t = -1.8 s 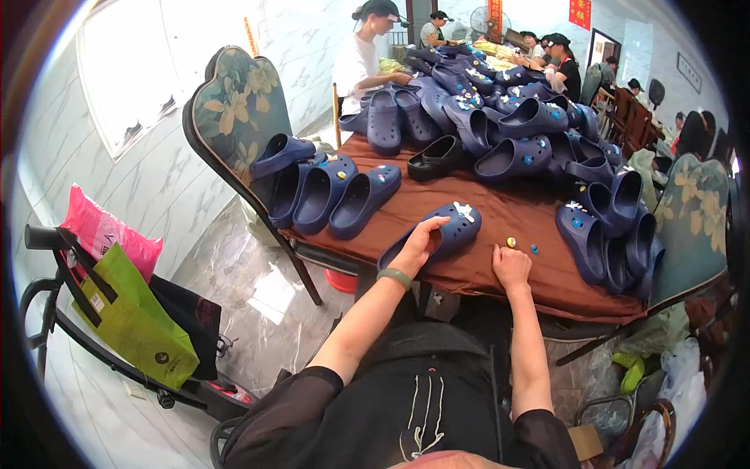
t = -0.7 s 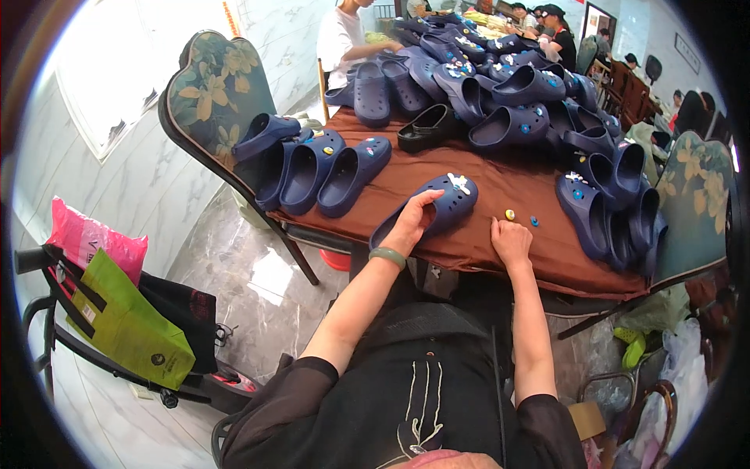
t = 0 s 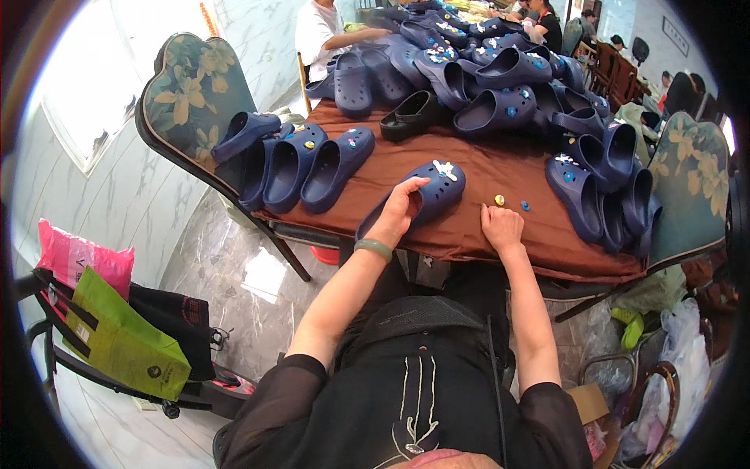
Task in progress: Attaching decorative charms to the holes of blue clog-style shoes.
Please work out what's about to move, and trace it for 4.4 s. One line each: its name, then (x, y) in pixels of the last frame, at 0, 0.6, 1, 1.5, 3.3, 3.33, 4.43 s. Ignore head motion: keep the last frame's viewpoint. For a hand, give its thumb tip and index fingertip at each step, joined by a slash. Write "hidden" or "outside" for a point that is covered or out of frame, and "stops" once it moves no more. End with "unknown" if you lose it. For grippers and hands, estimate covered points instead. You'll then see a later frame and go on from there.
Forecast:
navy clog with white rabbit charm: (423, 196) (432, 172) (434, 174) (433, 180) (416, 175) stops
left hand: (424, 177)/(434, 176) (421, 151)/(433, 156) (432, 164)/(441, 169) (428, 172)/(437, 176) (527, 210)/(519, 218) (526, 209)/(518, 216) (526, 210)/(517, 211)
right hand: (484, 205)/(490, 218) (510, 218)/(512, 200) (493, 186)/(492, 169) (497, 188)/(497, 179) (403, 290)/(397, 274) stops

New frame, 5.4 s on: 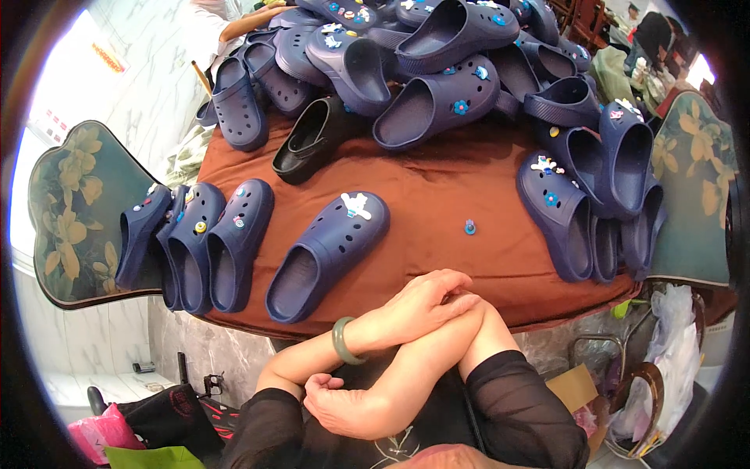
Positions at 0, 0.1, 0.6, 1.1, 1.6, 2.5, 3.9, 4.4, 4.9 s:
navy clog with white rabbit charm: (329, 253) (329, 253) (329, 253) (321, 245) (318, 245) (329, 253) (320, 273) (325, 266) (339, 253)
round yellow charm: hidden hidden hidden (355, 242) (357, 236) (349, 245) (356, 271) (368, 257) (373, 245)
small round blue charm: (470, 227) (470, 227) (470, 227) (470, 227) (470, 227) hidden (349, 234) (347, 227) (345, 221)
left hand: (473, 300)/(471, 287) (472, 303)/(471, 286) (403, 319)/(403, 315) (330, 249)/(349, 244) (339, 248)/(351, 258) (348, 265)/(360, 251) (353, 276)/(361, 257) (355, 248)/(366, 253) (371, 280)/(364, 259)
right hand: (343, 411)/(336, 396) (343, 412)/(336, 397) (347, 415)/(335, 397) (373, 253)/(361, 235) (377, 244)/(361, 232) (408, 244)/(394, 229) (365, 238)/(351, 232) (357, 229)/(351, 224) (404, 168)/(396, 176)

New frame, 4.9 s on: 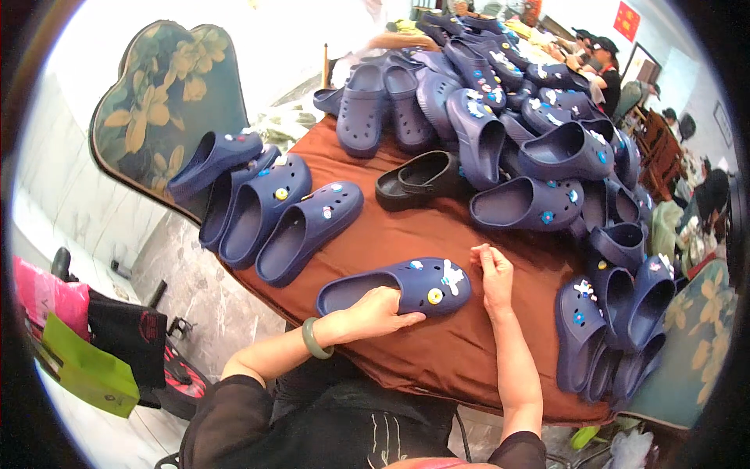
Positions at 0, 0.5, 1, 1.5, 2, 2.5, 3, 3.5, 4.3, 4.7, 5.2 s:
navy clog with white rabbit charm: (398, 288) (396, 292) (275, 191) (258, 167) (258, 168) (252, 176) stops
round yellow charm: (435, 295) (419, 299) (306, 179) (279, 148) (280, 152) stops
navy clog with blue flower charms: (527, 205) (527, 205) (527, 205) (527, 205) (527, 205) (527, 205) (535, 213) (431, 274) (412, 286) (410, 287) (413, 295)
blue and white charm: (573, 196) (573, 196) (573, 196) (573, 196) (573, 196) (573, 196) (574, 213) (489, 277) (469, 280) (479, 272) (490, 263)
blue flower charm: (547, 217) (547, 217) (547, 217) (547, 217) (547, 217) (547, 217) (546, 232) (447, 298) (430, 307) (428, 305) (431, 315)
blue flower charm: hidden hidden hidden hidden hidden hidden (551, 195) (456, 255) (437, 264) (432, 262) (437, 272)
left hand: (413, 323)/(414, 303) (412, 320)/(415, 297) (306, 210)/(305, 197) (268, 174)/(251, 165) (261, 185)/(243, 174) (381, 212)/(371, 202) (543, 223)/(542, 218) (441, 291)/(448, 276) (436, 273)/(446, 272) (428, 275)/(439, 270) (434, 278)/(443, 275)
right hand: (482, 245)/(471, 249) (455, 254)/(445, 259) (461, 256)/(454, 259) (461, 261)/(456, 265) (455, 262)/(452, 264) (451, 262)/(447, 264) (452, 286)/(454, 292) (476, 290)/(473, 254) (458, 293)/(456, 261) (453, 281)/(456, 263) (489, 261)/(487, 257)

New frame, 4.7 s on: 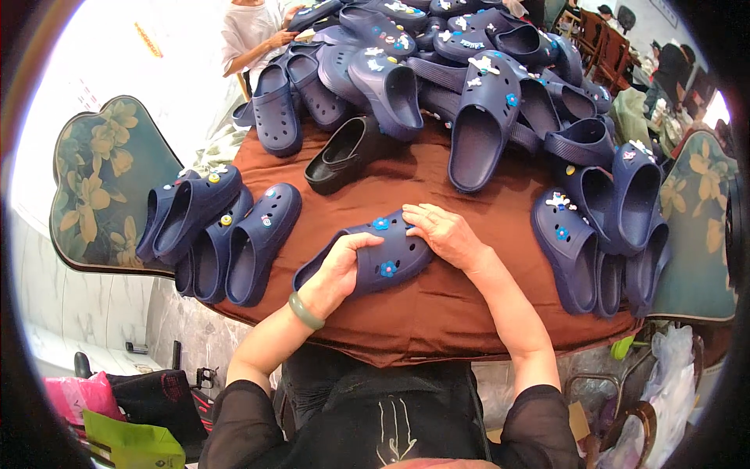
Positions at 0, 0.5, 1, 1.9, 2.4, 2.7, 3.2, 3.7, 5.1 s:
navy clog with blue flower charms: (369, 256) (371, 264) (367, 268) (363, 249) (367, 250) (369, 252) (349, 266) (355, 271) (349, 277)
blue and white charm: (432, 216) (445, 203) hidden hidden (444, 221) stops
blue flower charm: (388, 269) (390, 278) (393, 281) (385, 255) (397, 249) (458, 202) (462, 212) (455, 200) (462, 218)
blue flower charm: (381, 224) (387, 233) (389, 232) hidden hidden hidden hidden hidden (468, 252)
left hand: (379, 238)/(392, 229) (383, 239)/(394, 233) (377, 239)/(387, 236) (378, 239)/(388, 231) (385, 241)/(395, 235) (391, 242)/(400, 236) (369, 258)/(377, 255) (376, 267)/(384, 268) (361, 280)/(371, 259)
right hand: (411, 234)/(406, 216) (443, 202)/(440, 198) (388, 240)/(385, 228) (393, 256)/(413, 240) (393, 251)/(408, 245) (444, 200)/(447, 199) (452, 209)/(459, 209) (448, 203)/(449, 198) (454, 230)/(450, 216)

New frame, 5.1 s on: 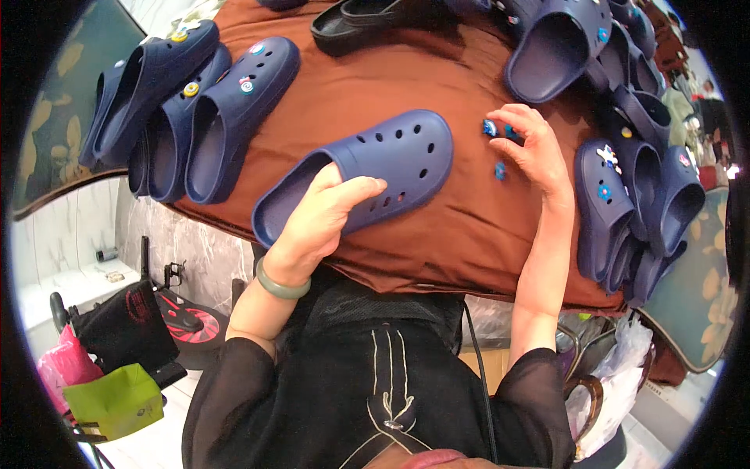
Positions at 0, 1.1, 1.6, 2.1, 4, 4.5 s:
navy clog with blue flower charms: (357, 176) (344, 183) stops
blue and white charm: (490, 128) (437, 145) (431, 140) (429, 144) (427, 149) (425, 142)
blue flower charm: (512, 132) (509, 132) (509, 132) (509, 132) (389, 128) (390, 122)
blue flower charm: (500, 171) (500, 171) (500, 171) (500, 171) (500, 171) (441, 193)
left hand: (377, 185)/(392, 156) (391, 182)/(405, 152) (388, 185)/(400, 157) (385, 181)/(397, 151) (375, 153)/(399, 149) (372, 141)/(402, 157)
right hand: (493, 142)/(493, 124) (451, 171)/(444, 145) (431, 179)/(435, 164) (520, 135)/(521, 122) (504, 143)/(502, 131) (445, 194)/(443, 181)

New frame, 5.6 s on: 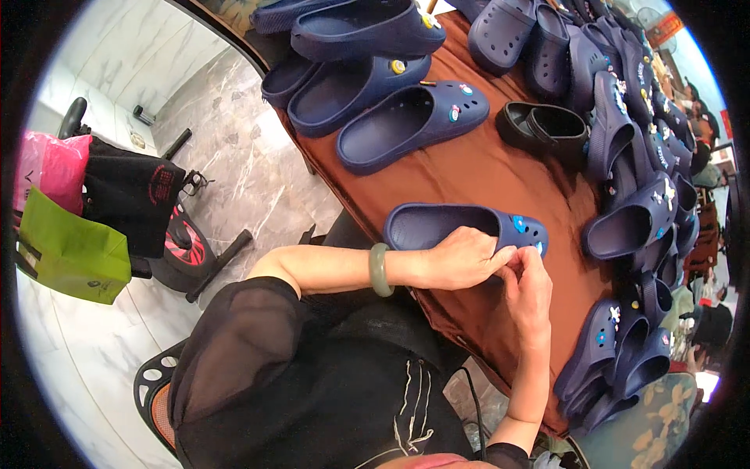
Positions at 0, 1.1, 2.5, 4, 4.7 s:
navy clog with blue flower charms: (469, 234) (473, 230) (434, 57) (440, 66) (440, 66)
blue and white charm: (538, 247) (538, 245) (489, 59) (499, 58) (499, 58)
blue flower charm: hidden (495, 263) (466, 52) (478, 56) (478, 56)
navy clog with white and blue charms: (633, 219) (633, 219) (633, 219) (501, 235) (503, 242)
left hand: (509, 256)/(498, 255) (493, 276)/(470, 253) (454, 58)/(411, 36) (509, 196)/(500, 178) (531, 246)/(540, 242)
right hand: (503, 266)/(514, 263) (500, 266)/(508, 264) (516, 254)/(514, 254) (539, 258)/(560, 230) (542, 259)/(558, 240)

